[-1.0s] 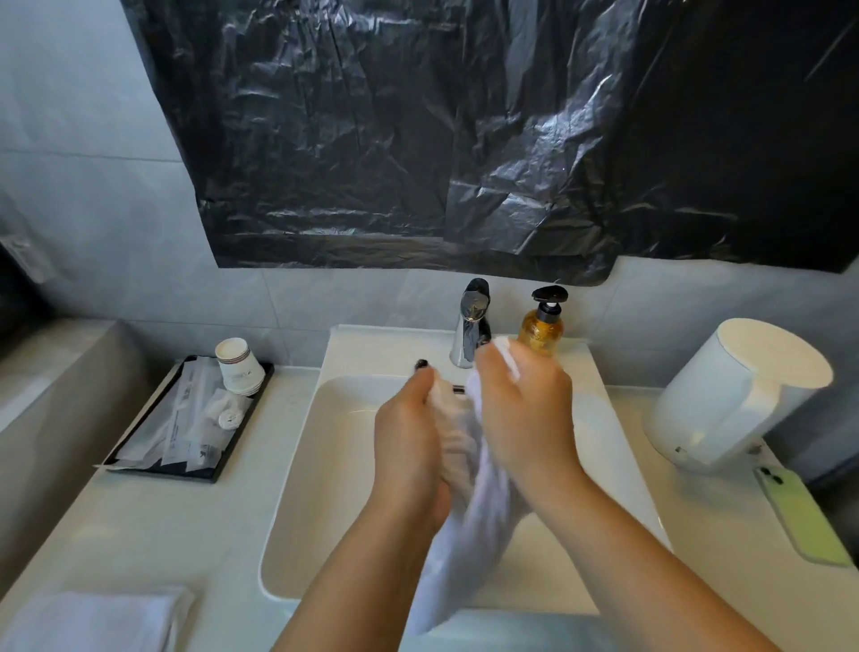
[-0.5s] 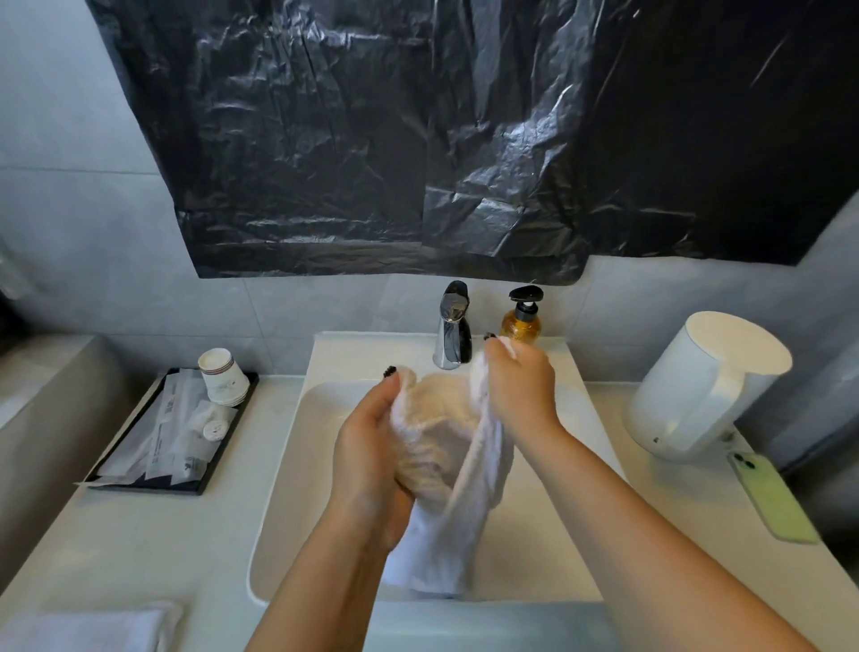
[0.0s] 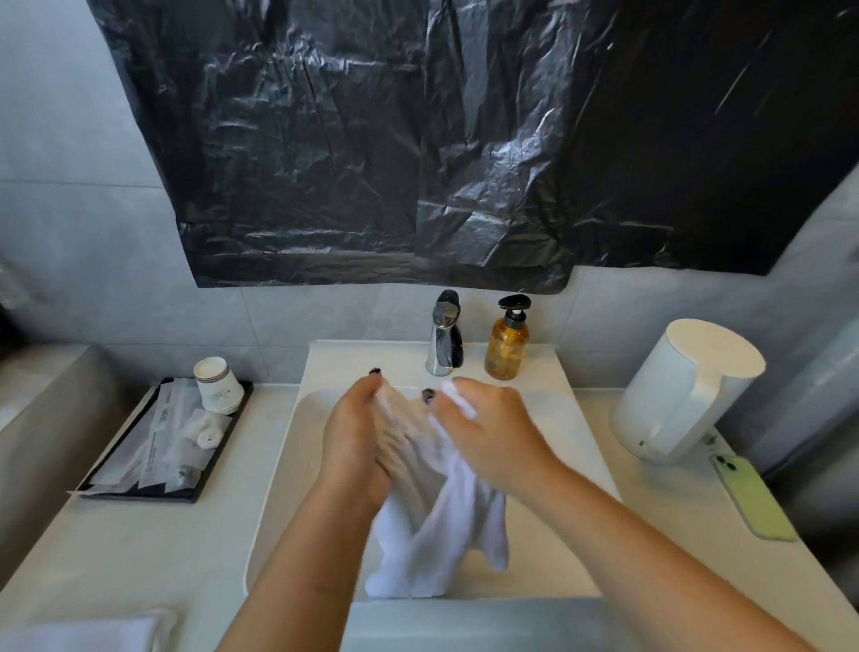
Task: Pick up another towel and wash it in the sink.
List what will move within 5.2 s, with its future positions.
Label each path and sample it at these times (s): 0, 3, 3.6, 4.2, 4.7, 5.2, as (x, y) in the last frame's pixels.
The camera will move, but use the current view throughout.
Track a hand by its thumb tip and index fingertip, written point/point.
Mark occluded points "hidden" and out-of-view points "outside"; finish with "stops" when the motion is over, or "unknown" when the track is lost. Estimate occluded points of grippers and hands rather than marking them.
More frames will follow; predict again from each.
white towel with orange lettering: (432, 497) (470, 412) (445, 395) (444, 383) (440, 496) (434, 480)
left hand: (391, 373)/(412, 387) (328, 315)/(330, 316) (316, 327)/(315, 318) (309, 318)/(310, 318) (324, 507)/(319, 521) (379, 527)/(380, 489)
right hand: (438, 393)/(458, 428) (631, 335)/(631, 331) (603, 317)/(599, 321) (597, 318)/(594, 319) (573, 511)/(578, 517) (499, 505)/(486, 472)

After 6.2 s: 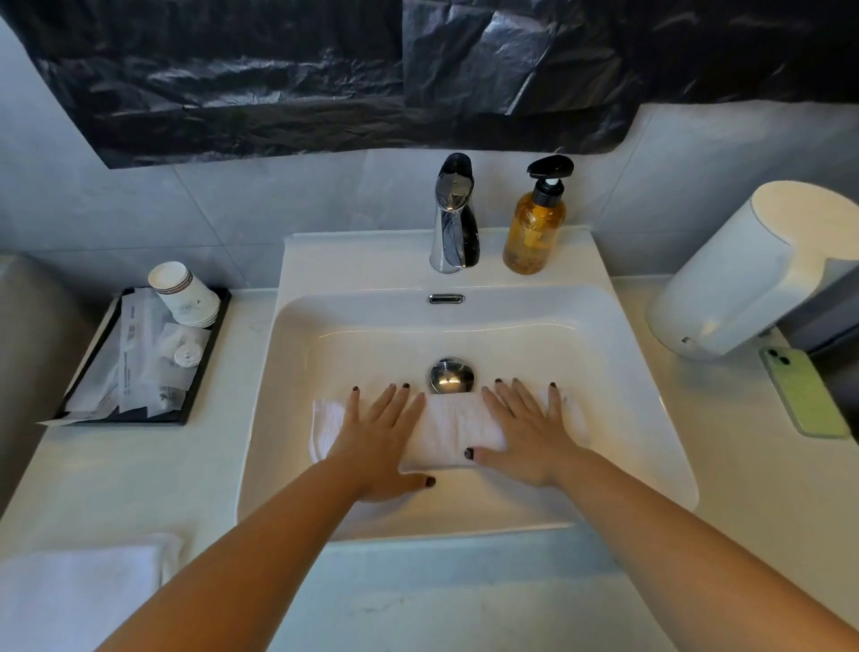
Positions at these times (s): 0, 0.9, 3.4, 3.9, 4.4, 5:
white towel with orange lettering: (448, 430) (395, 431) hidden (412, 344) (444, 401) (437, 397)
left hand: (433, 471)/(417, 392) (379, 388)/(410, 399) unknown
right hand: (468, 449)/(484, 386) (472, 394)/(454, 379) (452, 379)/(468, 385) (468, 363)/(463, 345) (464, 358)/(490, 383) (496, 397)/(481, 371)

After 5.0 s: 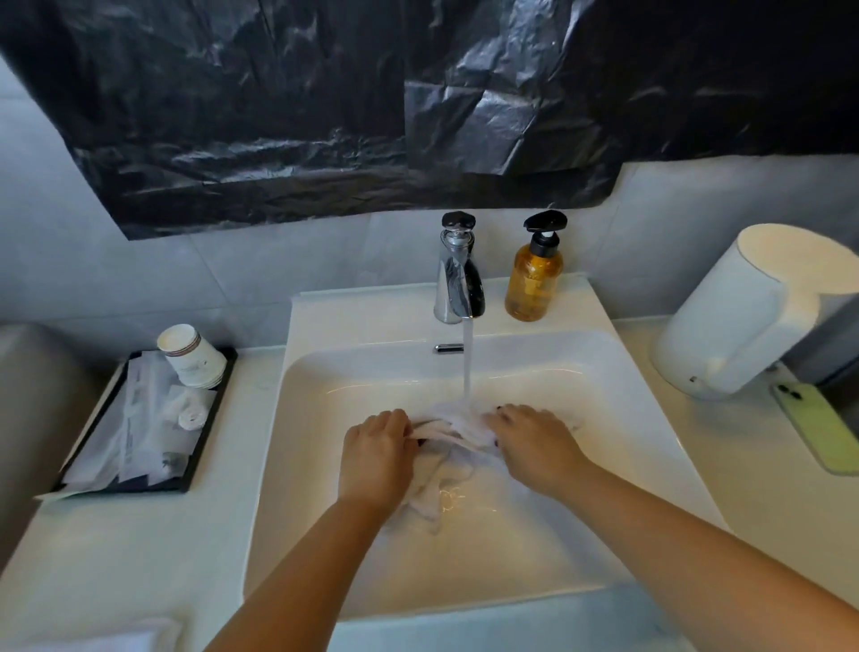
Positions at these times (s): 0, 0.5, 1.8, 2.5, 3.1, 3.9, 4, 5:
white towel with orange lettering: (450, 450) (452, 446) (549, 164) (490, 382) (463, 443) (459, 443) (460, 440) (462, 482)
left hand: (410, 434)/(403, 446) (455, 318)/(447, 324) outside (436, 298)/(421, 297) (447, 440)/(441, 408) (457, 449)/(434, 402) (454, 452)/(440, 418) (439, 461)/(406, 425)
right hand: (509, 448)/(491, 421) (488, 374)/(485, 385) outside (567, 263)/(616, 257) (468, 459)/(475, 429) (472, 442)/(480, 406) (475, 433)/(483, 406) (480, 442)/(481, 388)

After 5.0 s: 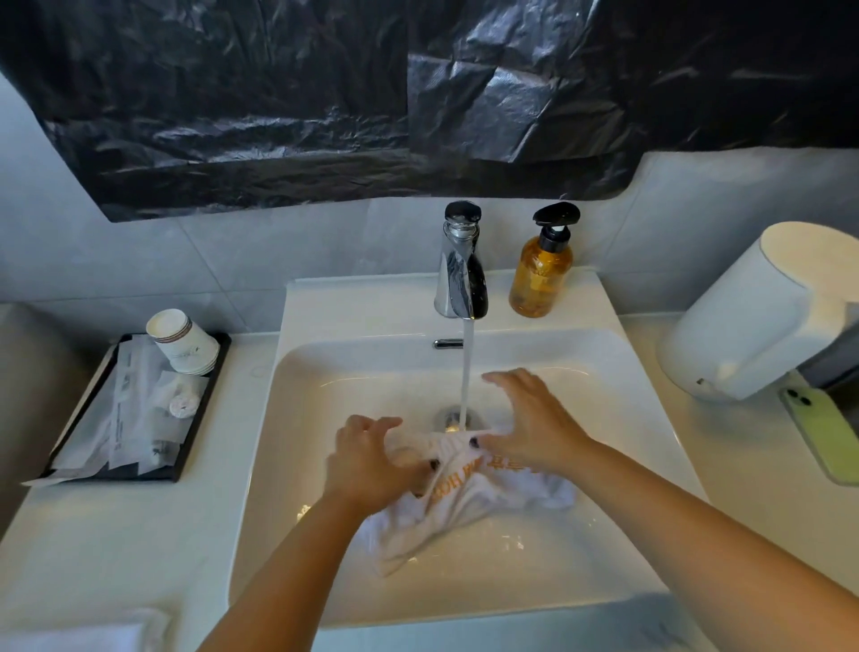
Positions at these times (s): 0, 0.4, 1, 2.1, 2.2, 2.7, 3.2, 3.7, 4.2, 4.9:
white towel with orange lettering: (456, 484) (460, 437) (457, 467) (444, 423) (444, 417) (455, 421) (451, 442) (442, 435) (433, 463) (457, 439)
left hand: (434, 462)/(402, 422) (446, 449)/(413, 393) (467, 462)/(446, 426) (451, 460)/(429, 408) (446, 453)/(427, 410) (442, 408)/(429, 400) (431, 427)/(404, 392) (439, 424)/(450, 412) (475, 464)/(434, 477) (439, 384)/(407, 383)
right hand: (477, 444)/(480, 386) (485, 434)/(485, 406) (473, 434)/(472, 420) (454, 437)/(468, 399) (454, 431)/(469, 399) (450, 392)/(465, 408) (473, 411)/(481, 393) (469, 411)/(475, 410) (461, 442)/(481, 453) (470, 374)/(497, 397)

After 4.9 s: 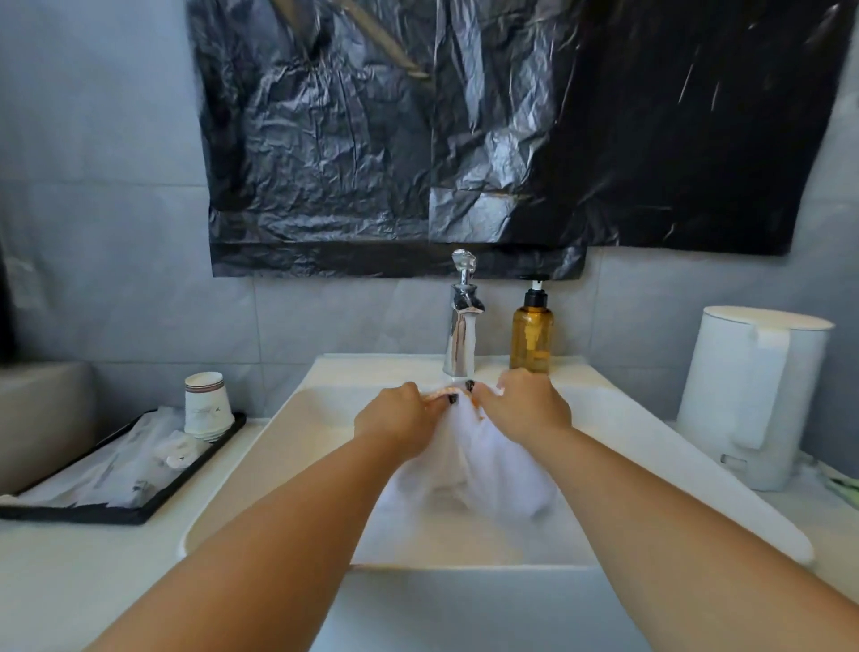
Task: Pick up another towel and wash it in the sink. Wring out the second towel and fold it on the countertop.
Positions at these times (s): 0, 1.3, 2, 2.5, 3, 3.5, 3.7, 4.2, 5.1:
white towel with orange lettering: (463, 464) (458, 479) (446, 518) (445, 466) (434, 437) (440, 421) (449, 417) (453, 433) (441, 427)
left hand: (445, 390)/(414, 407) (469, 445)/(448, 438) (482, 526)/(486, 518) (451, 461)/(428, 474) (434, 378)/(422, 388) (437, 345)/(438, 356) (458, 354)/(441, 371) (432, 364)/(428, 361) (418, 326)/(434, 334)
right hand: (474, 378)/(501, 405) (511, 322)/(504, 325) (490, 306)/(485, 314) (479, 482)/(475, 465) (430, 391)/(443, 399) (431, 367)/(447, 386) (452, 341)/(451, 334) (476, 418)/(491, 398) (455, 337)/(434, 366)

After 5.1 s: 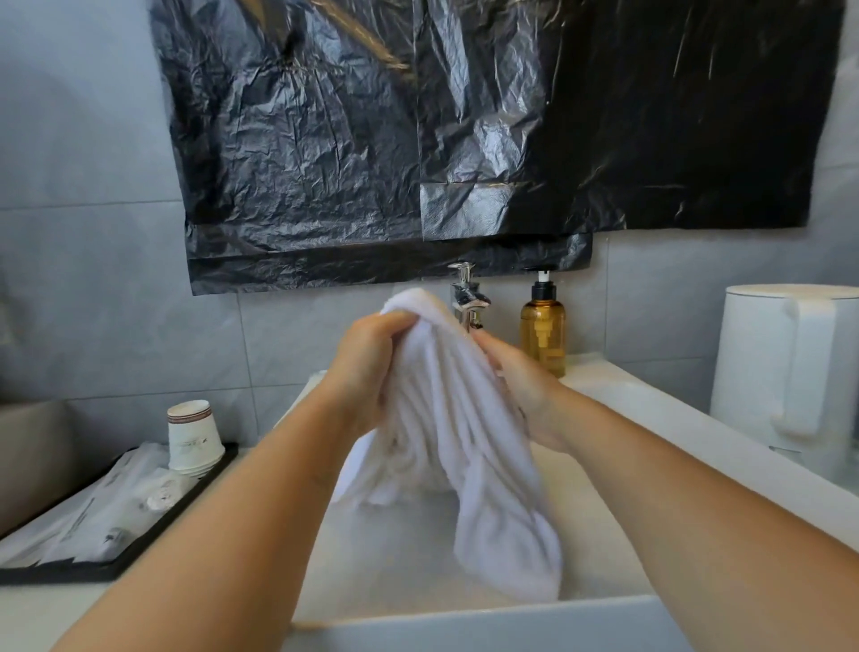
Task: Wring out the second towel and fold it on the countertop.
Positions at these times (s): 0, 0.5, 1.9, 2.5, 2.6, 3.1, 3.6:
white towel with orange lettering: (454, 437) (443, 459) (446, 487) (459, 480) (460, 485) (460, 470) (409, 469)
left hand: (419, 323)/(438, 332) (456, 362)/(467, 396) (433, 364)/(439, 381) (453, 389)/(469, 401) (459, 388)/(472, 398) (480, 361)/(484, 414) (345, 308)/(359, 339)
right hand: (462, 332)/(441, 368) (470, 290)/(459, 314) (434, 326)/(433, 370) (465, 338)/(454, 367) (465, 345)/(463, 369) (474, 310)/(486, 346) (388, 393)/(403, 398)

